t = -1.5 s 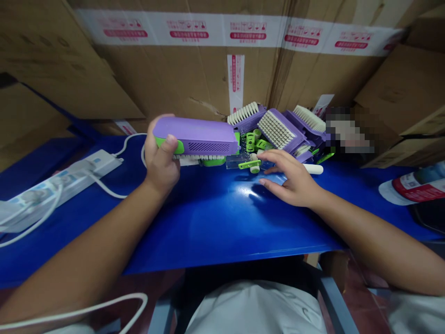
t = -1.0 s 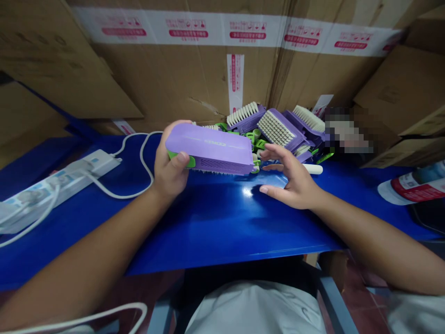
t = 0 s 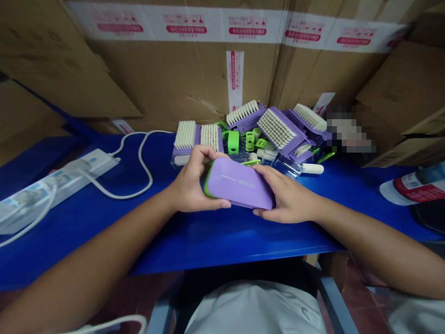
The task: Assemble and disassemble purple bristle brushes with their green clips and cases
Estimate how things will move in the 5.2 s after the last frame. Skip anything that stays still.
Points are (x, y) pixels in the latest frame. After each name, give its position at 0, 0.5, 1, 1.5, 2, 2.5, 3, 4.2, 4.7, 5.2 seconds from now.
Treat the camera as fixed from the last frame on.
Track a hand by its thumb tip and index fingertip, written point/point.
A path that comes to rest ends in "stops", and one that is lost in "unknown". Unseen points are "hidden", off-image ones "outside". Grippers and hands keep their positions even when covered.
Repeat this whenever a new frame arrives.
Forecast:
purple and green KEMOQI bristle brush: (239, 184) (245, 192) (247, 194) (247, 199) (248, 199) (248, 194) (246, 201) (247, 199) (250, 197) (252, 201)
left hand: (231, 210)/(220, 161) (239, 215)/(238, 171) (244, 217)/(239, 174) (240, 223)/(240, 178) (240, 224)/(240, 178) (231, 219)/(240, 177) (225, 237)/(239, 183) (239, 230)/(242, 185) (244, 221)/(244, 181) (243, 228)/(246, 185)
right hand: (256, 212)/(247, 169) (255, 217)/(247, 177) (258, 226)/(246, 177) (261, 225)/(246, 181) (262, 228)/(245, 181) (258, 223)/(247, 173) (259, 230)/(246, 181) (257, 222)/(249, 182) (261, 219)/(250, 179) (266, 226)/(247, 184)

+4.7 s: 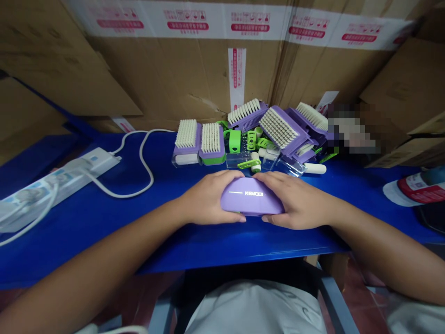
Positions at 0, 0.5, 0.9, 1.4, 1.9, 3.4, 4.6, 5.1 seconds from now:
left hand: (246, 221)/(245, 181) (244, 228)/(248, 184) (242, 229)/(248, 186) (241, 229)/(247, 187) (241, 231)/(248, 187) (245, 237)/(255, 184) (253, 225)/(252, 178) (247, 231)/(247, 184)
right hand: (263, 219)/(251, 178) (268, 227)/(249, 184) (268, 228)/(248, 183) (269, 229)/(248, 183) (270, 229)/(248, 184) (266, 231)/(253, 189) (262, 222)/(254, 188) (263, 233)/(251, 198)

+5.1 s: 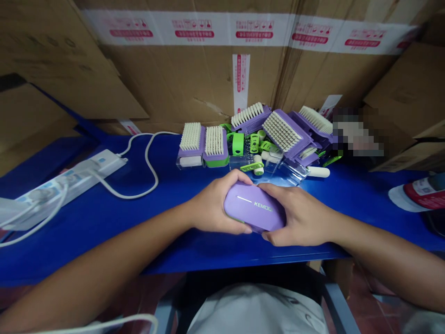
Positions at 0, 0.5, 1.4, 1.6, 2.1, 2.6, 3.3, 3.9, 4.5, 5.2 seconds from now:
purple and green KEMOQI bristle brush: (254, 207) (255, 211) (256, 207) (256, 207) (257, 204) (257, 200) (262, 201) (257, 200) (259, 196) (258, 192)
left hand: (250, 234)/(250, 186) (248, 239)/(258, 190) (250, 230)/(254, 186) (251, 231)/(254, 186) (253, 228)/(253, 183) (249, 217)/(253, 173) (242, 203)/(253, 174) (244, 202)/(254, 177) (249, 221)/(252, 207) (248, 213)/(246, 217)
right hand: (266, 236)/(254, 201) (268, 237)/(256, 201) (268, 224)/(259, 186) (269, 224)/(260, 185) (270, 222)/(260, 183) (266, 218)/(264, 184) (258, 215)/(259, 189) (258, 216)/(260, 179) (269, 201)/(259, 192) (266, 206)/(251, 205)

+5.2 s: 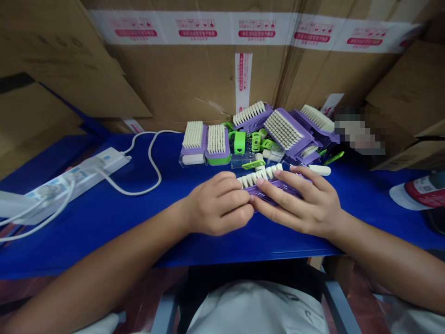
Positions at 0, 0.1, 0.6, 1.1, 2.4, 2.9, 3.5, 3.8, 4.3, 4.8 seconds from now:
purple and green KEMOQI bristle brush: (259, 188) (258, 185) (259, 182) (264, 186) (261, 183) (259, 185) (258, 202) (257, 185) stops
left hand: (249, 208)/(247, 212) (248, 208)/(248, 213) (248, 198)/(248, 176) (251, 203)/(251, 194) (244, 196)/(245, 161) (250, 207)/(245, 163) (244, 222)/(252, 181) (240, 194)/(245, 163) (236, 186)/(237, 154) (237, 187)/(237, 156)
right hand: (267, 202)/(253, 201) (270, 199)/(258, 198) (271, 192)/(264, 179) (271, 196)/(266, 182) (270, 198)/(267, 164) (269, 201)/(266, 166) (272, 229)/(252, 189) (265, 210)/(257, 176) (262, 205)/(260, 171) (260, 206)/(259, 172)

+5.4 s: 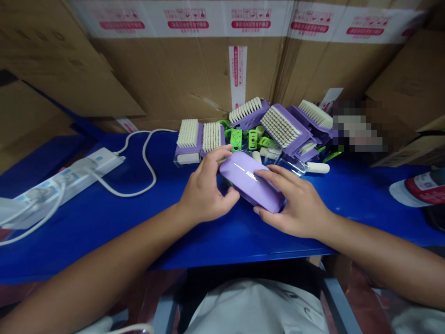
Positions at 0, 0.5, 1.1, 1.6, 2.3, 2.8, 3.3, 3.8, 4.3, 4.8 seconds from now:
purple and green KEMOQI bristle brush: (252, 182) (252, 182) (250, 184) (250, 190) (244, 207) (245, 197) (253, 174) (258, 172) (249, 184) (252, 183)
left hand: (233, 187)/(232, 156) (230, 189)/(233, 157) (235, 194)/(237, 154) (237, 245)/(235, 189) (230, 205)/(223, 205) (222, 195)/(218, 186) (241, 197)/(233, 151) (234, 192)/(233, 149) (230, 213)/(226, 152) (232, 195)/(226, 145)
right hand: (257, 207)/(255, 172) (258, 207)/(255, 172) (266, 204)/(252, 177) (278, 190)/(258, 174) (273, 203)/(250, 185) (272, 201)/(254, 177) (264, 197)/(273, 156) (269, 190)/(275, 155) (265, 213)/(262, 164) (263, 210)/(260, 171)

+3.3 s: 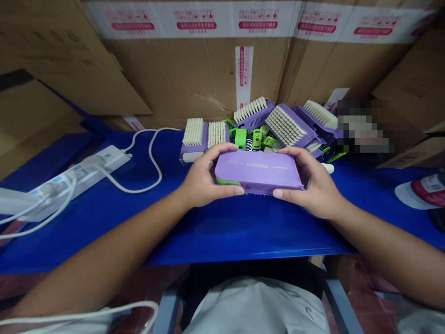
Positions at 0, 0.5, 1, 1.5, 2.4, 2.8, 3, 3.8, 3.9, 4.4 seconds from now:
purple and green KEMOQI bristle brush: (258, 173) (263, 171) (255, 182) (257, 182) (265, 197) (264, 196) (266, 197) (263, 199) stops
left hand: (246, 195)/(238, 150) (240, 190)/(239, 148) (235, 210)/(233, 150) (238, 193)/(232, 144) (250, 208)/(242, 168) (258, 216)/(248, 174) (258, 218)/(248, 176) (258, 223)/(256, 177) (256, 221)/(255, 174) (253, 222)/(256, 167)
right hand: (269, 195)/(278, 156) (274, 188)/(280, 154) (269, 212)/(267, 163) (268, 209)/(264, 170) (263, 221)/(256, 176) (262, 216)/(260, 175) (263, 216)/(260, 177) (260, 219)/(259, 177) (259, 218)/(258, 173) (261, 221)/(258, 172)

